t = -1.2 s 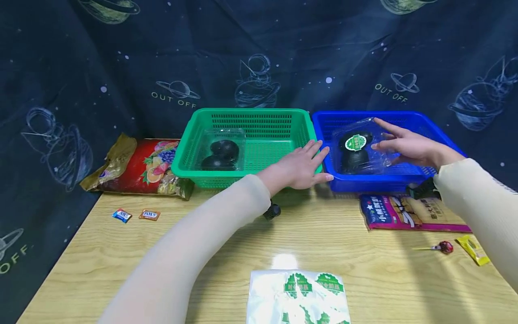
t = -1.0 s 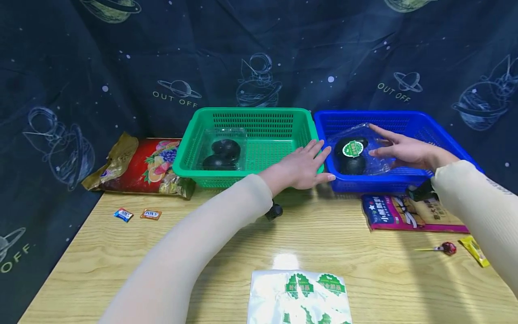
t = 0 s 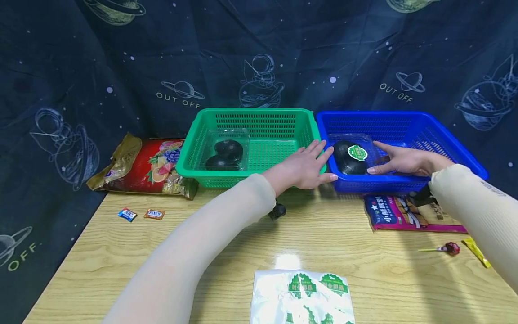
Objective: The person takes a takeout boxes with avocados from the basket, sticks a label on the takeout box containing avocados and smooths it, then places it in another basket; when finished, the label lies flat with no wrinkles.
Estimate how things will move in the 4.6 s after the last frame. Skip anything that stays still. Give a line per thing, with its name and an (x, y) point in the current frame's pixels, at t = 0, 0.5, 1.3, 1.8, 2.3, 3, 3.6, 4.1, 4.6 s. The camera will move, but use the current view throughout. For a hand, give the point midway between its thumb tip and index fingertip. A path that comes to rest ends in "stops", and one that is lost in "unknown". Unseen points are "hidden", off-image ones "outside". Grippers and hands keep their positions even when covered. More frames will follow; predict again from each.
clear takeout box with avocados: (226, 152) (226, 152) (226, 152) (226, 152) (226, 152) (224, 152) (223, 147) (228, 143) (268, 102)
right hand: (361, 155) (360, 150) (309, 155) (304, 153) (241, 137) (219, 135) (209, 133) (220, 125) (284, 92)

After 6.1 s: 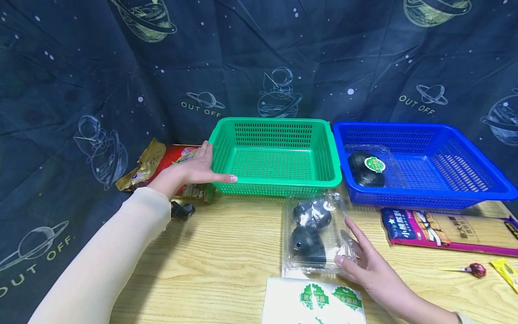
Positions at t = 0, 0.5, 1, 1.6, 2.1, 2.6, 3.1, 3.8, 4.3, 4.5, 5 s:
right hand: (333, 233) (334, 236) (334, 236) (334, 232) (326, 200) (326, 206) (328, 209) (332, 210) (335, 214) (333, 213) (330, 221)

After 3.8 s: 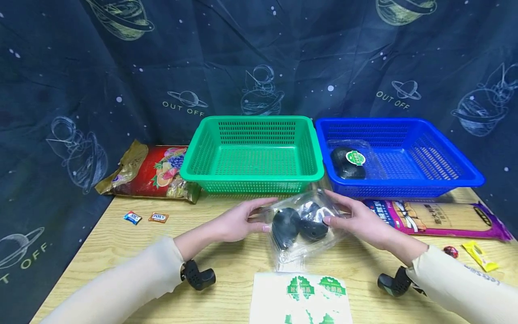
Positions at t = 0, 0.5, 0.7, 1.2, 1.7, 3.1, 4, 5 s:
left hand: (268, 212) (271, 226) (272, 225) (273, 223) (274, 224) (253, 263) (276, 284) (277, 286)
right hand: (315, 204) (318, 207) (316, 207) (313, 215) (316, 224) (309, 283) (301, 293) (289, 286)

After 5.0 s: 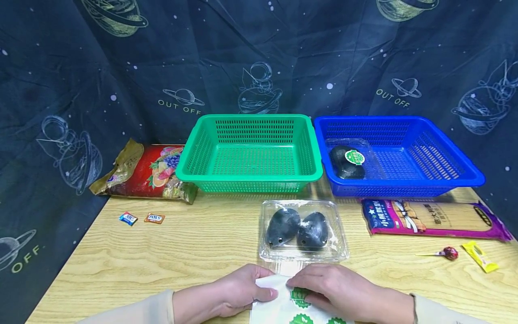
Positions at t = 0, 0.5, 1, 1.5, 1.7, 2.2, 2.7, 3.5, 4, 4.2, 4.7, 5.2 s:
round green label sticker: (299, 294) (307, 299) (310, 222) (300, 221) (299, 221) (300, 222) (300, 223) (299, 225) (299, 219) (299, 217) (295, 224) (299, 224)
left hand: (275, 289) (274, 289) (268, 278) (249, 253) (255, 230) (276, 226) (277, 226) unknown
right hand: (287, 289) (297, 291) (290, 213) (279, 212) (279, 214) (278, 214) (279, 215) (289, 225) (281, 245) (277, 243) (288, 238) (300, 246)

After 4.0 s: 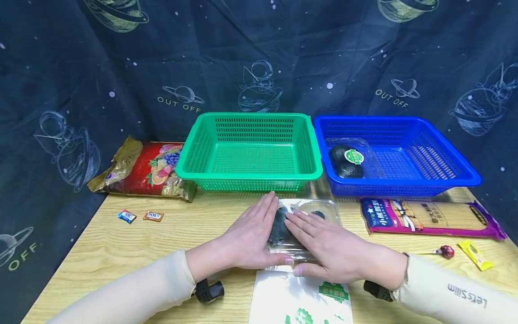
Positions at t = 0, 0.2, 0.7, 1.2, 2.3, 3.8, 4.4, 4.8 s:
right hand: (282, 243) (278, 241) (288, 236) (301, 244) (281, 240) (295, 237) (302, 248) (300, 239)

